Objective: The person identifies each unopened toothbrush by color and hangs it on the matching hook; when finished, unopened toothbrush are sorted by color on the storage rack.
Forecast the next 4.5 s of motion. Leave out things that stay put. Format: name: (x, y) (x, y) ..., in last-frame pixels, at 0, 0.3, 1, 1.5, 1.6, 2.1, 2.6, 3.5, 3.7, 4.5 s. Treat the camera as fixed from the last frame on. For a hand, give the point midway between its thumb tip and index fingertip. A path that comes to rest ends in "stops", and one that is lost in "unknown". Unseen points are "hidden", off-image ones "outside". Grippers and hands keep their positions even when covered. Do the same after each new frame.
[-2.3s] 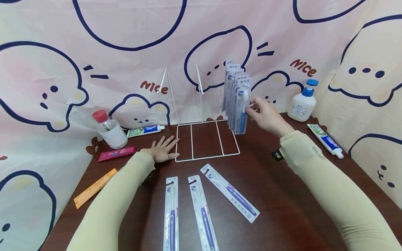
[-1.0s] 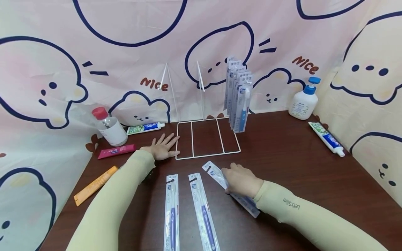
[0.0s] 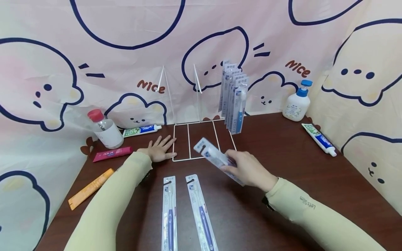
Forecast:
packaged purple toothbrush: (220, 161) (217, 142) (206, 117) (206, 116) (206, 115) (201, 98) (197, 92) stops
packaged purple toothbrush: (202, 214) (202, 214) (202, 214) (202, 214) (202, 214) (202, 214) (202, 214) (201, 213) (200, 214) (221, 178)
right hand: (219, 165) (213, 146) (202, 122) (202, 119) (201, 118) (196, 98) (194, 93) (193, 206) (194, 209) (214, 179)

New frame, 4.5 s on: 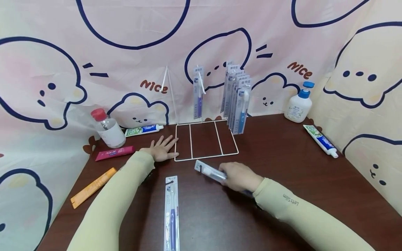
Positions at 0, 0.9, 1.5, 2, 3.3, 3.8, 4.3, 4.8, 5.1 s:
packaged purple toothbrush: (223, 178) (215, 126) (209, 118) (205, 107) (201, 100) stops
packaged purple toothbrush: (171, 215) (171, 215) (171, 215) (171, 215) (171, 215) (171, 215) (180, 215) (213, 191) (218, 183)
right hand: (216, 179) (209, 129) (204, 120) (200, 111) (203, 110) (180, 190) (173, 206) (206, 188) (213, 183)

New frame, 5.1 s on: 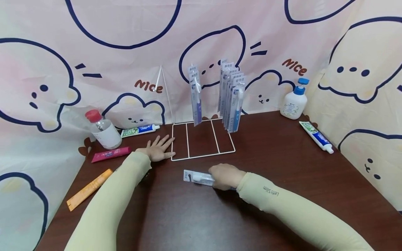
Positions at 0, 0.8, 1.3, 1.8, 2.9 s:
packaged purple toothbrush: (215, 181) (210, 130) (204, 119) (202, 112) (199, 106)
right hand: (209, 182) (202, 131) (197, 118) (196, 110) (201, 131)

